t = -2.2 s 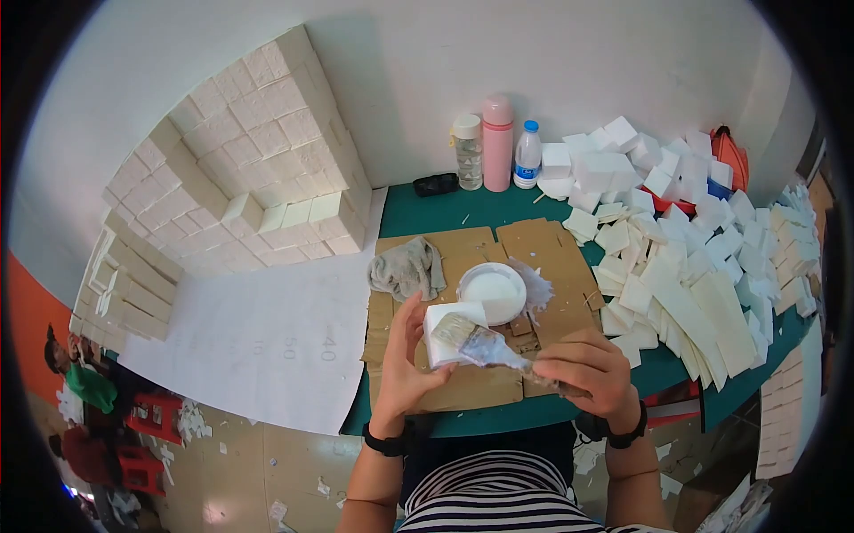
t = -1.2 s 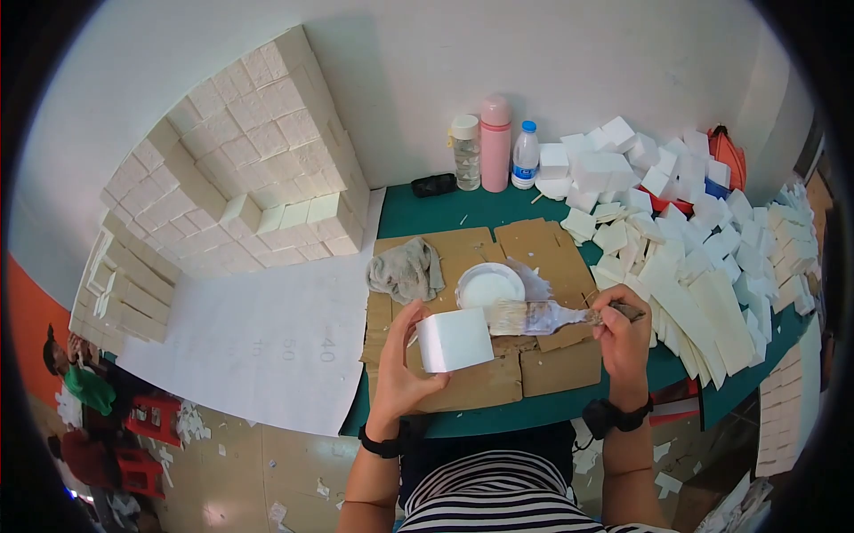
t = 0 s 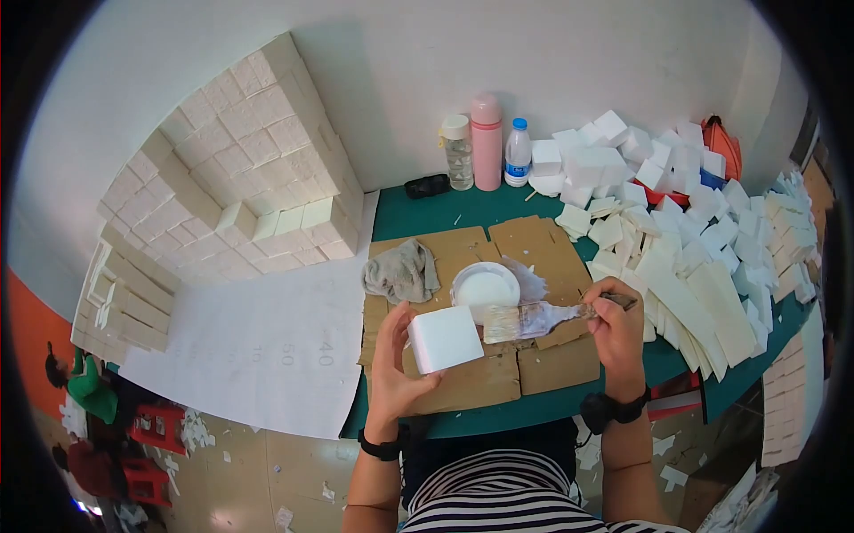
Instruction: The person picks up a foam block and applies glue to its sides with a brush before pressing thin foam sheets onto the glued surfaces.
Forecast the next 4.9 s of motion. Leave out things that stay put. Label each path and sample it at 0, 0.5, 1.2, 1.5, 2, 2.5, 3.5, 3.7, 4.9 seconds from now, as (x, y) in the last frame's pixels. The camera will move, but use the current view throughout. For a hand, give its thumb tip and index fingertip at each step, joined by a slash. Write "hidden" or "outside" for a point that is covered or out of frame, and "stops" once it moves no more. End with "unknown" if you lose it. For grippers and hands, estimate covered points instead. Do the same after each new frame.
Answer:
white foam block: (446, 340) (442, 333) (439, 337) (444, 336) (450, 346) (440, 334) (437, 338) (440, 340) (472, 360)
glue brush: (547, 317) (488, 354) (506, 346) (526, 330) (524, 319) (492, 365) (527, 270) (529, 279) (515, 281)
long thin foam strip: (683, 304) (683, 304) (683, 304) (683, 304) (683, 304) (683, 304) (683, 304) (683, 304) (530, 349)
left hand: (441, 373)/(405, 303) (446, 366)/(408, 296) (444, 366)/(401, 303) (443, 366)/(402, 301) (447, 376)/(407, 309) (443, 363)/(398, 304) (440, 369)/(397, 311) (441, 372)/(399, 316) (469, 394)/(436, 319)
right hand: (596, 302)/(587, 298) (553, 383)/(546, 364) (557, 356)/(556, 342) (581, 332)/(580, 322) (569, 322)/(566, 314) (531, 407)/(511, 405) (557, 281)/(555, 267) (549, 296)/(547, 280) (545, 380)/(520, 354)

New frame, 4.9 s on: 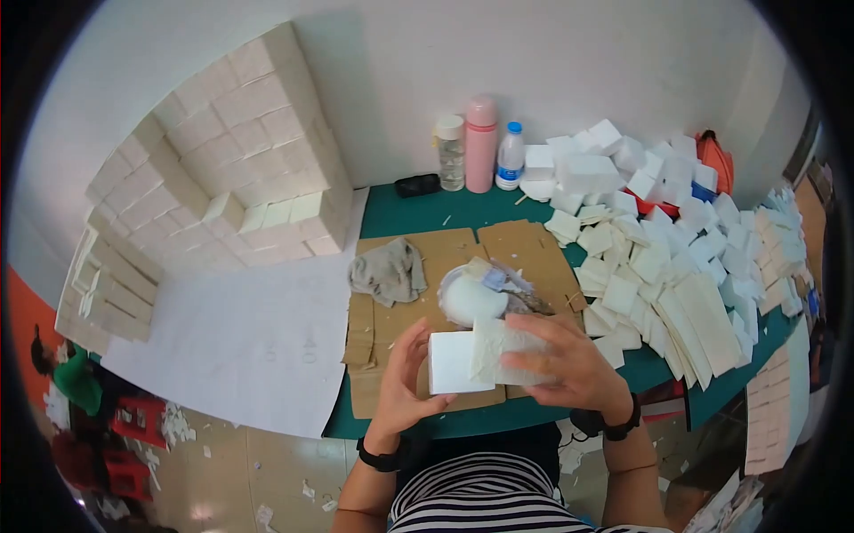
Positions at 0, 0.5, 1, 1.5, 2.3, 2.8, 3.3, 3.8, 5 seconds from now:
white foam block: (459, 362) (435, 370) (441, 374) (443, 377) (449, 377) (451, 381) (442, 382) (436, 368) (442, 361)
long thin foam strip: (520, 353) (491, 366) (495, 372) (503, 375) (502, 379) (502, 381) (472, 377) (469, 383) (450, 393)
left hand: (455, 397)/(424, 320) (435, 404)/(403, 328) (440, 408)/(412, 332) (440, 411)/(413, 337) (447, 409)/(423, 338) (443, 410)/(453, 369) (443, 414)/(439, 365) (433, 390)/(422, 338) (424, 365)/(441, 336)
right hand: (534, 385)/(510, 358) (510, 395)/(470, 381) (489, 408)/(477, 383) (489, 412)/(479, 390) (478, 405)/(472, 388) (479, 408)/(471, 390) (463, 425)/(453, 378) (466, 419)/(452, 357) (457, 385)/(443, 340)

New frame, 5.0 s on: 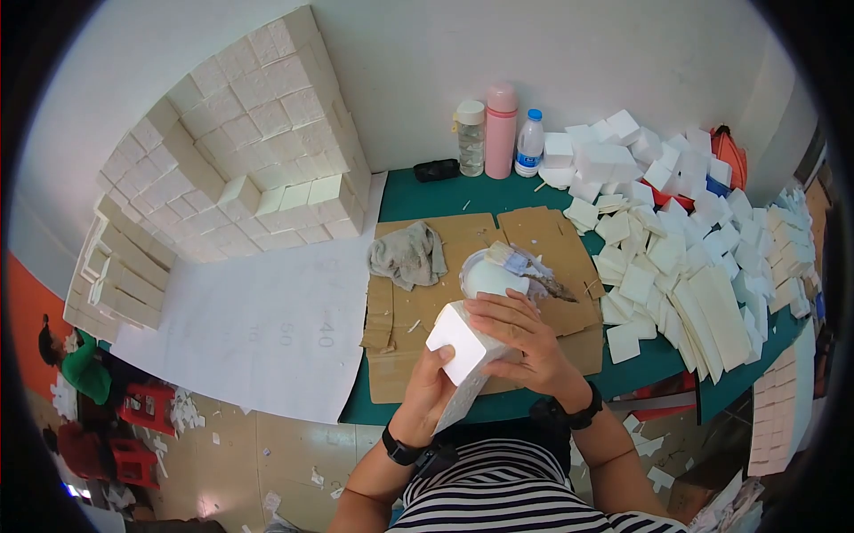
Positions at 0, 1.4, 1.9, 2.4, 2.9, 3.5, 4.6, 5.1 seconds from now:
white foam block: (467, 342) (500, 325) (508, 327) (513, 340) (494, 359) (483, 356) stops
long thin foam strip: (478, 374) (488, 375) (494, 366) (505, 381) (517, 387) (510, 383) (485, 391) (483, 392)
left hand: (449, 347)/(464, 319) (442, 356)/(472, 320) (491, 382)/(469, 330) (464, 367)/(452, 330) (472, 386)/(466, 328) (489, 390)/(455, 304) (494, 387)/(442, 310) (494, 390)/(443, 310)
right hand: (483, 367)/(471, 321) (507, 369)/(521, 286) (518, 361)/(530, 289) (540, 364)/(523, 299) (527, 357)/(500, 317) (515, 362)/(509, 310) (490, 391)/(503, 316) (489, 398)/(499, 327)

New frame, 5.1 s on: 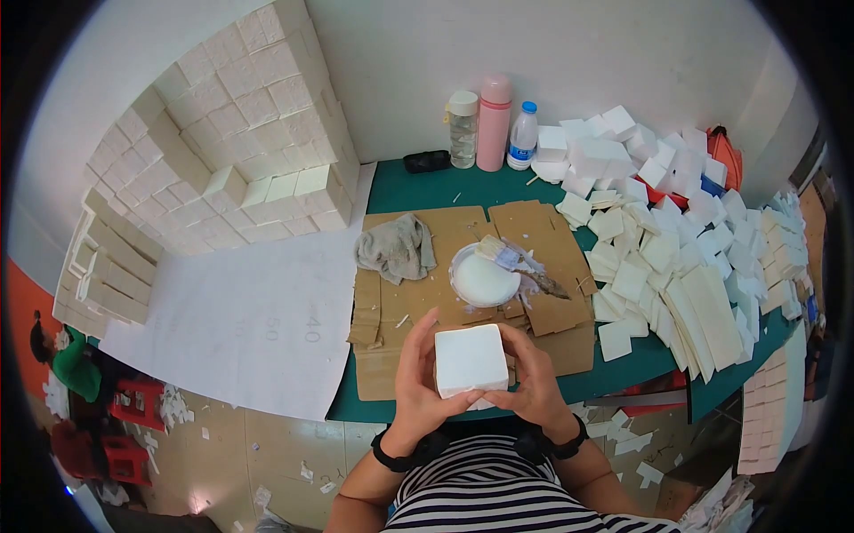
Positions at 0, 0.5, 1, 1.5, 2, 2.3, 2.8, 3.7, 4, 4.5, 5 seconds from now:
white foam block: (471, 360) (477, 339) (468, 340) (469, 364) (437, 350) (424, 350) (404, 354) (417, 342) (411, 345) (427, 341) (456, 342)
glue brush: (519, 264) (519, 264) (519, 264) (519, 264) (519, 264) (521, 264) (528, 260) (519, 282) (520, 286) (560, 288) (496, 333)
long thin foam strip: (474, 392) (478, 355) (469, 368) (469, 397) (465, 357) (442, 360) (418, 366) (423, 368) (420, 370) (400, 351) (428, 347)
left hand: (485, 391)/(432, 307) (479, 364)/(436, 299) (480, 370)/(432, 299) (484, 402)/(434, 308) (464, 387)/(398, 299) (436, 370)/(383, 301) (413, 368)/(369, 304) (435, 367)/(380, 303) (432, 372)/(374, 307) (442, 367)/(388, 300) (465, 368)/(421, 293)
right hand: (480, 398)/(490, 325) (480, 368)/(490, 309) (471, 379)/(490, 310) (475, 402)/(494, 326) (546, 301)/(565, 258) (539, 288)/(542, 266) (556, 265)/(559, 260) (555, 280)/(556, 281) (543, 283)/(545, 281) (603, 287)/(600, 281) (554, 328)/(547, 317)

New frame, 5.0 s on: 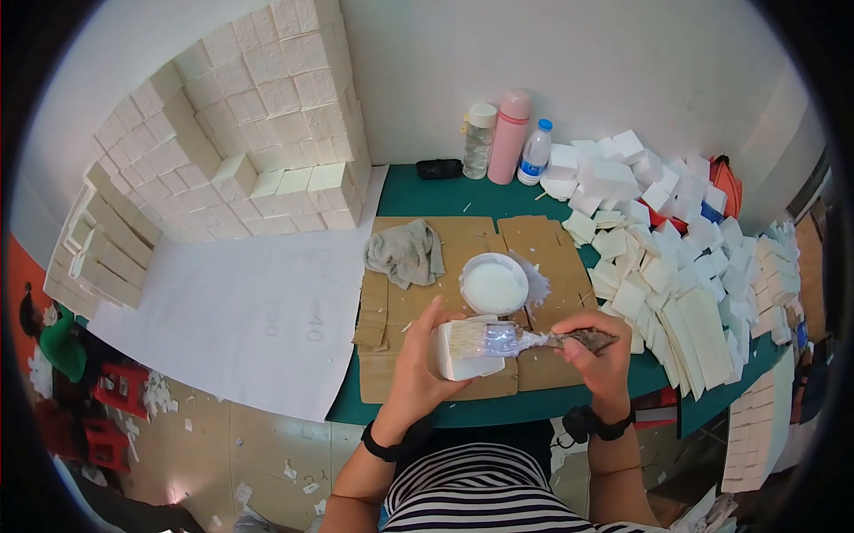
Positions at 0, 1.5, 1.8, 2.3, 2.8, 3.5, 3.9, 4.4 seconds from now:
white foam block: (470, 348) (448, 340) (466, 347) (457, 345) (446, 336) (441, 332) (445, 333) (446, 320)
glue brush: (519, 340) (536, 349) (521, 347) (531, 337) (534, 357) (532, 349) (544, 346) (537, 328)
long thin foam strip: (442, 352) (424, 344) (441, 352) (429, 350) (421, 347) (417, 343) (417, 344) (445, 302)
left hand: (476, 375)/(440, 298) (458, 366)/(418, 292) (469, 370)/(435, 297) (461, 371)/(426, 300) (454, 360)/(411, 301) (454, 355)/(405, 299) (454, 362)/(403, 296) (412, 313)/(445, 297)
right hand: (568, 338)/(561, 327) (571, 360)/(569, 346) (571, 352)/(567, 341) (572, 343)/(568, 335) (575, 354)/(569, 349) (569, 365)/(568, 354) (579, 366)/(578, 354) (573, 363)/(580, 343)

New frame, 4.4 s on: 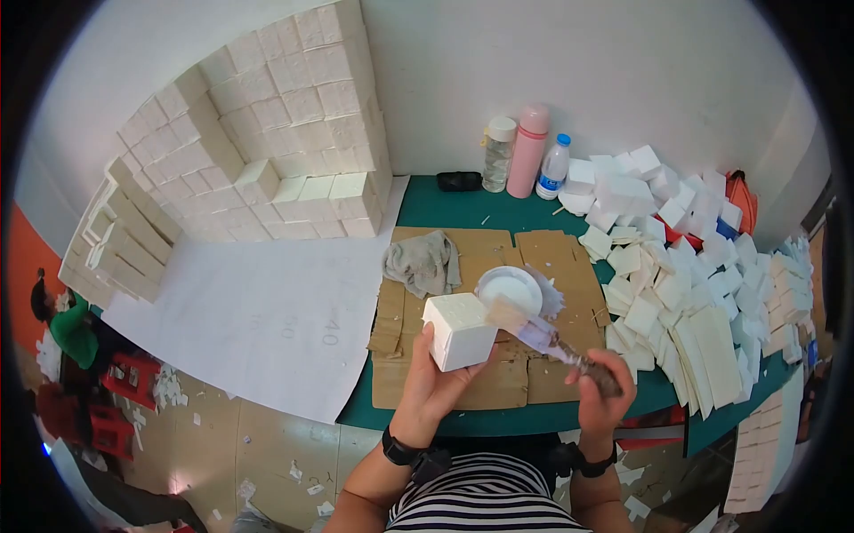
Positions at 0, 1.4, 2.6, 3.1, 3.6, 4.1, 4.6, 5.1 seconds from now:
white foam block: (459, 330) (457, 338) (453, 331) (442, 325) (438, 323) (438, 323) (426, 318) (433, 334)
glue brush: (547, 341) (533, 353) (492, 356) (494, 377) (483, 370) (494, 352) (493, 372) (514, 339)
long thin foam strip: (459, 313) (442, 332) (430, 328) (419, 326) (420, 321) (422, 322) (425, 305) (433, 333)
left hand: (426, 322)/(460, 308) (426, 324)/(465, 315) (425, 318)/(463, 307) (413, 316)/(451, 304) (405, 319)/(441, 302) (408, 319)/(436, 299) (406, 324)/(414, 301) (421, 358)/(389, 303)
right hand: (581, 377)/(588, 358) (569, 371)/(568, 361) (524, 400)/(524, 386) (531, 422)/(520, 411) (509, 421)/(497, 406) (518, 398)/(517, 378) (520, 399)/(524, 379) (565, 337)/(547, 340)

